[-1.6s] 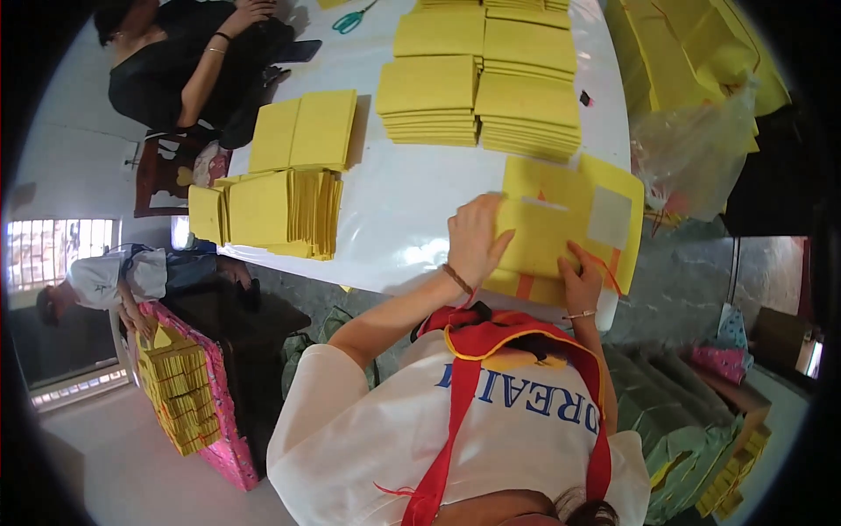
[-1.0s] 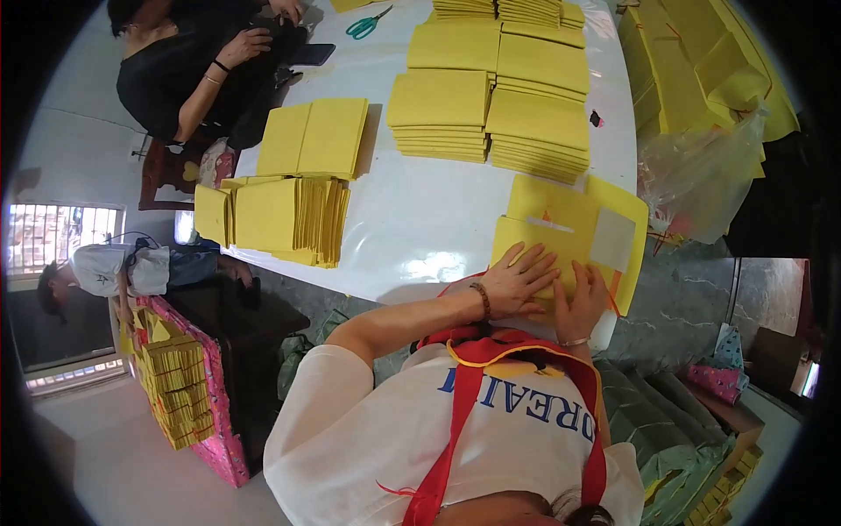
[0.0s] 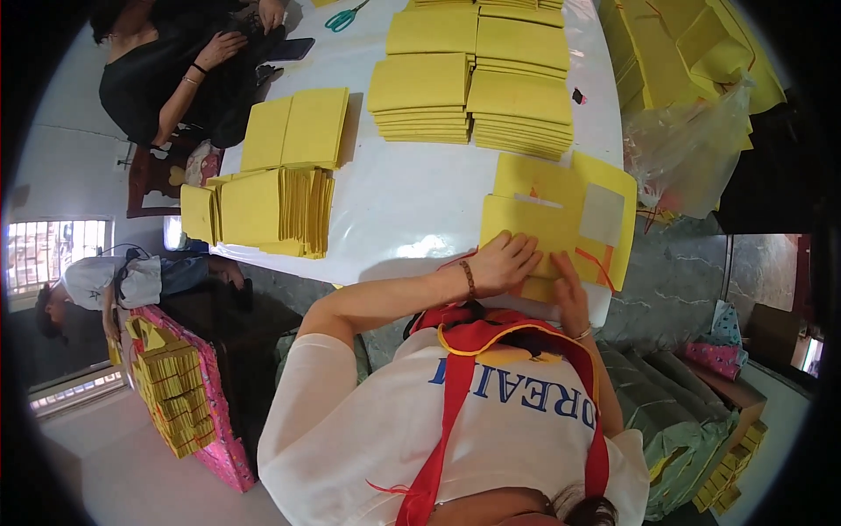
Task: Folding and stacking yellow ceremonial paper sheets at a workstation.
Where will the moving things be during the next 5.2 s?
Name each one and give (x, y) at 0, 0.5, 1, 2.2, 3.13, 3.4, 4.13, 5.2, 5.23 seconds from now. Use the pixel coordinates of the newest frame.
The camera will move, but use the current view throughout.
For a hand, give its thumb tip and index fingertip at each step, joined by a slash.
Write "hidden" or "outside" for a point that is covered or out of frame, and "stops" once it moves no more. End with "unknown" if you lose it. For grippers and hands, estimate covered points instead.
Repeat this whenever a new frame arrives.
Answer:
yellow ceremonial paper bundle: (530, 238) (494, 205) (419, 187) (411, 182) stops
yellow ceremonial paper bundle: hidden (531, 231) (531, 231) (531, 231) (533, 228) (532, 228) (526, 257) (527, 237) (527, 237)
left hand: (520, 277)/(540, 252) (479, 232)/(500, 201) (420, 214)/(426, 189) (492, 288)/(508, 275) (501, 267)/(498, 262) (500, 259)/(496, 258) (476, 277)/(495, 270) (490, 236)/(480, 229) (490, 236)/(480, 228)
right hand: (556, 281)/(555, 259) (589, 268)/(587, 253) (568, 266)/(566, 255) (550, 268)/(550, 261) (584, 257)/(554, 261) (567, 266)/(553, 258) (547, 302)/(545, 284) (549, 256)/(564, 234) (549, 256)/(564, 234)

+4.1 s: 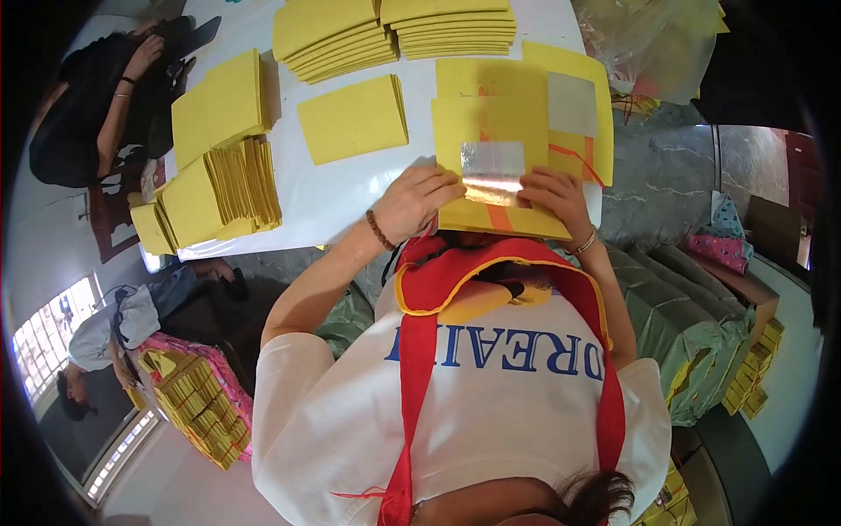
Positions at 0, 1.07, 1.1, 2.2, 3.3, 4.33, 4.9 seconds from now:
yellow ceremonial paper bundle: (493, 166) (489, 144) (490, 144) (490, 142) (380, 112) (360, 121) (356, 120)
left hand: (441, 200)/(461, 188) (447, 151)/(436, 147) (447, 152)/(435, 146) (500, 188)/(509, 149) (385, 147)/(388, 105) (370, 152)/(368, 121) (377, 155)/(368, 120)
right hand: (529, 211)/(523, 191) (521, 160)/(532, 132) (521, 160)/(532, 133) (492, 203)/(507, 158) (528, 188)/(532, 162) (519, 191)/(513, 175) unknown

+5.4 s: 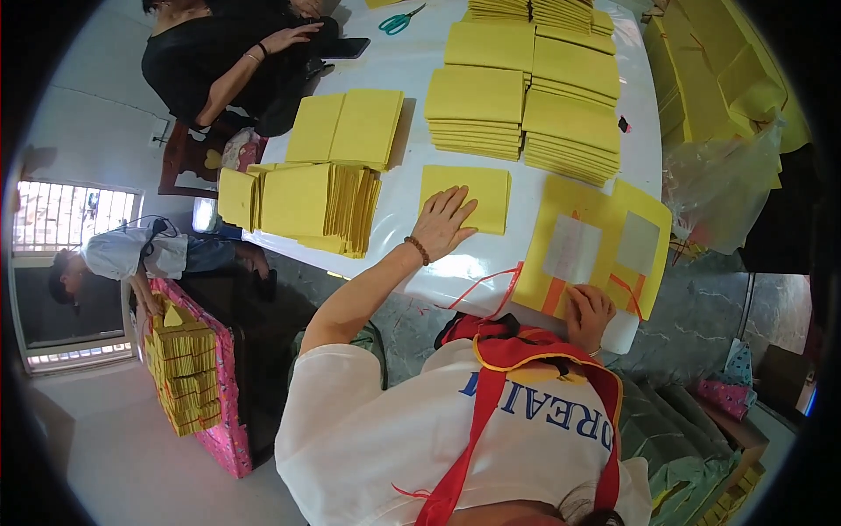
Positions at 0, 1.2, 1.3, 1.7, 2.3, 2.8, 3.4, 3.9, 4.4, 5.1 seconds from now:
yellow ceremonial paper bundle: (569, 250) (569, 250) (569, 250) (571, 250) (570, 247) (569, 247) (570, 247) (565, 274) (566, 268) (562, 261)
left hand: (471, 231)/(473, 201) (525, 298)/(542, 282) (526, 302)/(544, 286) (532, 299)/(536, 292) (535, 277)/(532, 275) (534, 271)/(532, 273) (520, 268)/(535, 263) (514, 289)/(537, 287) (531, 264)/(524, 257) (533, 250)/(526, 251)
right hand: (571, 303)/(572, 291) (569, 301)/(571, 287) (570, 300)/(572, 287) (608, 288)/(588, 278) (598, 294)/(590, 277) (579, 299)/(585, 278) (582, 298)/(586, 282) (585, 315)/(593, 294) (583, 293)/(597, 273) (580, 282)/(594, 263)

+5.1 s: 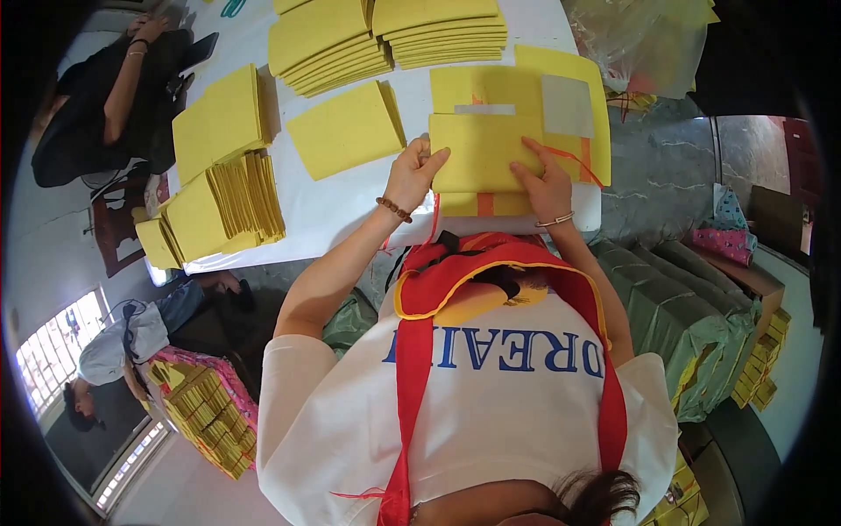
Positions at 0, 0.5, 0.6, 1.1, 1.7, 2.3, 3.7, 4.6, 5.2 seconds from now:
yellow ceremonial paper bundle: (486, 153) (487, 151) (486, 152) (491, 149) (491, 149) (483, 146) (348, 129) stops
left hand: (447, 154)/(442, 156) (500, 176)/(503, 139) (500, 178)/(504, 140) (494, 175)/(499, 146) (488, 167)/(494, 150) (490, 204)/(503, 165) (354, 163)/(357, 127) (389, 153)/(390, 133) (465, 203)/(466, 196)
right hand: (514, 167)/(523, 142) (513, 163)/(524, 138) (512, 163)/(523, 138) (479, 188)/(491, 145) (482, 187)/(496, 145) (492, 184)/(507, 137) (562, 149)/(562, 121) (516, 182)/(512, 161) (543, 160)/(517, 162)

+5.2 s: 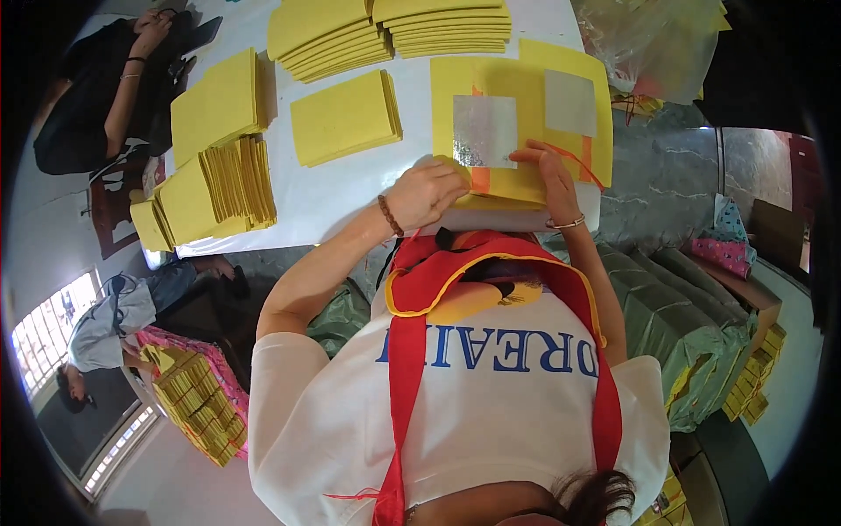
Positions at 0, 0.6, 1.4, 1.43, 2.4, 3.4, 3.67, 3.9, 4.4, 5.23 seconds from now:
yellow ceremonial paper bundle: (486, 131) (486, 131) (486, 162) (486, 158) (488, 141) (485, 134) (366, 93) (340, 112) stops
left hand: (460, 197)/(462, 189) (457, 170)/(455, 170) (441, 198)/(455, 183) (443, 197)/(454, 182) (463, 155)/(457, 122) (479, 172)/(499, 136) (360, 131)/(370, 91) (336, 140)/(344, 110) (361, 148)/(350, 116) (458, 204)/(458, 191)
right hand: (543, 156)/(516, 157) (528, 169)/(521, 150) (522, 210)/(520, 187) (521, 207)/(519, 185) (514, 157)/(529, 127) (547, 173)/(557, 132) (558, 172)/(570, 133) (545, 174)/(546, 142) (517, 182)/(515, 156) (544, 159)/(521, 160)

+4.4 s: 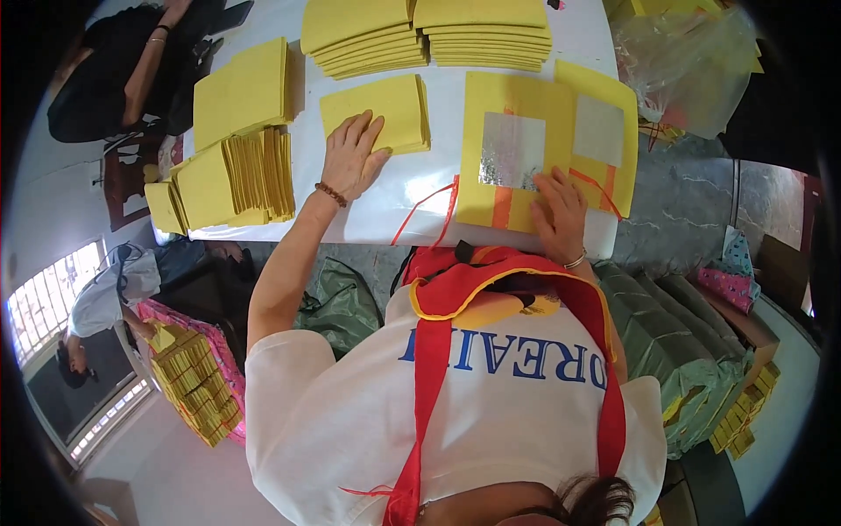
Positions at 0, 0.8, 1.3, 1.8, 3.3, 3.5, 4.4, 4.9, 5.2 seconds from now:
yellow ceremonial paper bundle: (514, 151) (514, 151) (512, 149) (513, 150) (512, 150) (512, 149) (512, 183) (514, 161) (511, 159)
left hand: (386, 152)/(378, 119) (478, 219)/(479, 206) (476, 194)/(475, 189) (473, 192)/(471, 191) (481, 221)/(487, 209) (485, 207)/(483, 202) (455, 203)/(481, 193) (468, 175)/(463, 172) (467, 168)/(453, 138)
right hand: (537, 203)/(539, 177) (566, 184)/(544, 181) (572, 186)/(546, 181) (540, 204)/(543, 178) (546, 204)/(544, 179) (549, 200)/(546, 176) (549, 232)/(554, 208) (545, 186)/(558, 164) (544, 181)/(566, 146)

